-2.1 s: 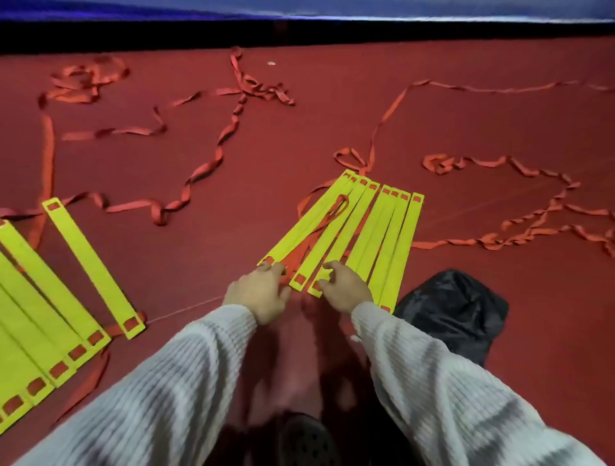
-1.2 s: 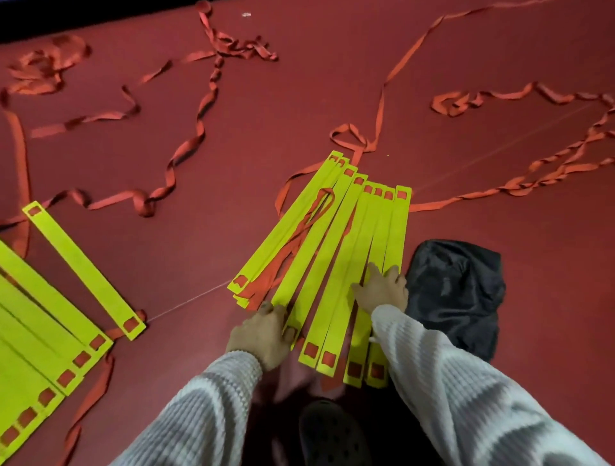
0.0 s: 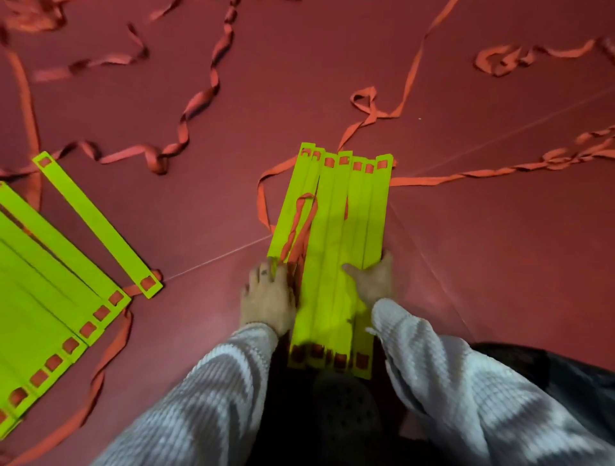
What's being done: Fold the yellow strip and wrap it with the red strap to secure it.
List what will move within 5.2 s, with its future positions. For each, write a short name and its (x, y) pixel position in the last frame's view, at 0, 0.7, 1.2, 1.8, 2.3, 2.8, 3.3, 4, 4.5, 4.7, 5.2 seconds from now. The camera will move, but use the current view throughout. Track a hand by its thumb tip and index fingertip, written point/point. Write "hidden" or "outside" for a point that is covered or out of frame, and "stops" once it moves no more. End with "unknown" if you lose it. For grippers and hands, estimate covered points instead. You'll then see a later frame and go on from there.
yellow slat agility ladder with red straps: (332, 252) (326, 247) (318, 249) (319, 247) (319, 254) (312, 250) (304, 188) hidden hidden (53, 381) (43, 402)
left hand: (290, 295)/(285, 272) (216, 316)/(198, 323) (261, 312)/(261, 302) (268, 328)/(262, 319) (250, 325)/(241, 307) (292, 287)/(275, 280) (253, 256)/(251, 247) unknown
right hand: (343, 264)/(378, 253) (344, 265)/(351, 257) (343, 263)/(349, 254) (340, 261)/(349, 254) (337, 263)/(353, 253) (319, 260)/(322, 255) (311, 210)/(306, 199) unknown

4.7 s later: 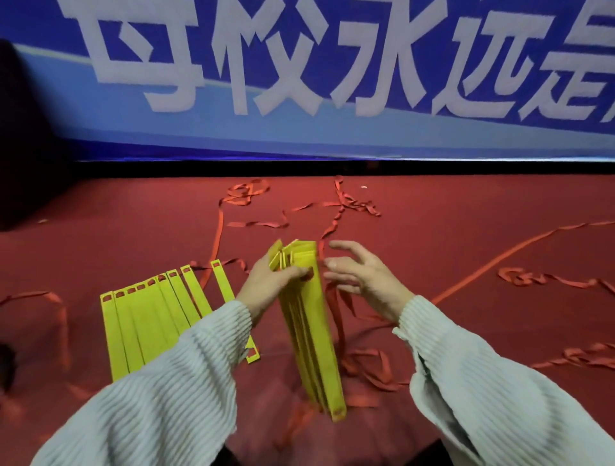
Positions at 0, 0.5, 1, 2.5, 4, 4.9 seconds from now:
yellow slat agility ladder with red straps: (311, 325) (319, 323) (326, 306) (316, 326) (318, 323) (322, 325)
left hand: (309, 262)/(299, 250) (313, 271)/(320, 263) (313, 253)/(322, 248) (324, 290)/(326, 268) (316, 293)/(325, 271) (326, 289)/(314, 277)
right hand: (326, 264)/(327, 246) (333, 269)/(334, 263) (353, 257)/(345, 246) (326, 280)/(327, 261) (329, 262)/(324, 261) (333, 267)/(340, 257)

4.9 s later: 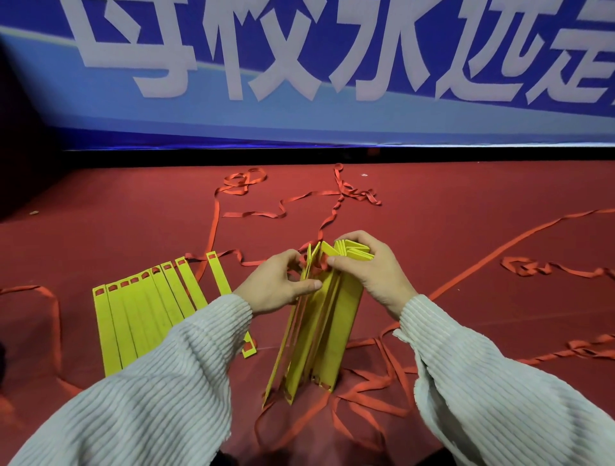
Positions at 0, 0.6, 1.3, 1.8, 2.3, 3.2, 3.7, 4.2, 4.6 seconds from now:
left hand: (321, 283)/(308, 270) (318, 276)/(311, 260) (297, 266)/(307, 272) (309, 278)/(316, 262) (313, 279)/(329, 261) (328, 278)/(317, 267) (310, 273)/(314, 255) (343, 286)/(336, 254) (310, 268)/(319, 258)
right hand: (328, 259)/(336, 249) (334, 258)/(336, 242) (319, 261)/(323, 244) (324, 255)/(328, 244) (308, 273)/(315, 259) (331, 255)/(328, 249) (314, 252)/(327, 253) (327, 231)/(334, 247) (332, 236)/(333, 249)

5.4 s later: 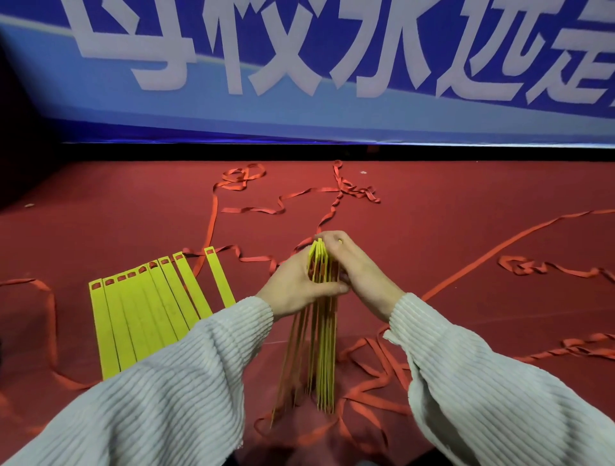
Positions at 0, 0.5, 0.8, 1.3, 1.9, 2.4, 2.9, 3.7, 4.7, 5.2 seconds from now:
yellow slat agility ladder with red straps: (313, 327) (320, 322) (319, 319) (316, 324) (318, 326) (313, 325) (317, 325) (326, 325) (319, 328) (321, 327)
left hand: (346, 286)/(342, 253) (335, 274)/(325, 243) (320, 273)/(328, 246) (311, 268)/(315, 264) (324, 283)/(329, 267) (312, 264)/(311, 261) (313, 269)/(314, 266) (329, 269)/(324, 253) (318, 275)/(320, 271) (341, 280)/(338, 253)
right hand: (323, 235)/(311, 240) (326, 257)/(324, 237) (338, 250)/(349, 251) (329, 251)/(325, 239) (337, 262)/(330, 254) (327, 262)/(320, 244) (323, 256)/(326, 243) (341, 254)/(342, 246) (339, 261)/(330, 248) (325, 255)/(329, 241)

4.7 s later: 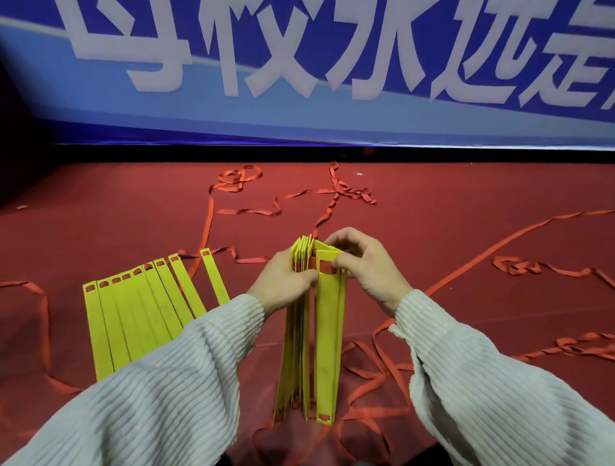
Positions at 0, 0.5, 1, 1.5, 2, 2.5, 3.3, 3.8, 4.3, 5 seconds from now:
yellow slat agility ladder with red straps: (314, 329) (316, 328) (313, 333) (310, 333) (299, 334) (307, 333) (312, 334) stops
left hand: (312, 276)/(314, 272) (335, 281)/(332, 255) (316, 283)/(309, 281) (321, 269)/(322, 254) (311, 270)/(317, 259) (308, 270)/(312, 261) (321, 294)/(318, 273) (329, 285)/(327, 274) (311, 277)/(310, 270) (333, 284)/(331, 269)
right hand: (333, 262)/(325, 249) (319, 256)/(324, 243) (324, 262)/(317, 258) (328, 251)/(331, 245) (322, 264)/(320, 250) (316, 268)/(317, 240) (322, 265)/(318, 263) (323, 263)/(337, 252) (327, 270)/(320, 262) (324, 264)/(323, 251)

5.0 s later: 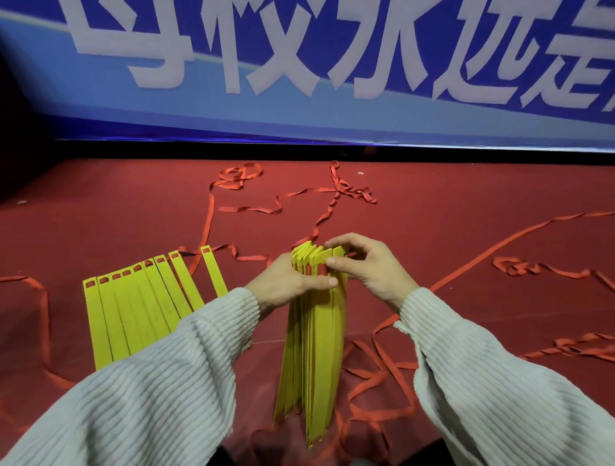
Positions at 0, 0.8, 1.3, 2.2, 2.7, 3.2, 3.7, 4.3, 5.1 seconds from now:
yellow slat agility ladder with red straps: (313, 336) (310, 335) (315, 337) (306, 321) (315, 287) (303, 293) (296, 322) (305, 329) (325, 331)
left hand: (336, 282)/(334, 267) (336, 281)/(334, 265) (347, 304)/(346, 278) (340, 268)/(339, 260) (341, 221)/(321, 228) (321, 250)/(315, 246) (324, 293)/(327, 285) (335, 281)/(333, 273) (339, 294)/(339, 266)
right hand: (327, 262)/(327, 249) (324, 272)/(326, 247) (314, 267)/(310, 236) (327, 238)/(332, 210) (299, 302)/(306, 284) (312, 307)/(308, 276) (309, 251)/(304, 238) (309, 249)/(308, 257) (325, 254)/(323, 257)

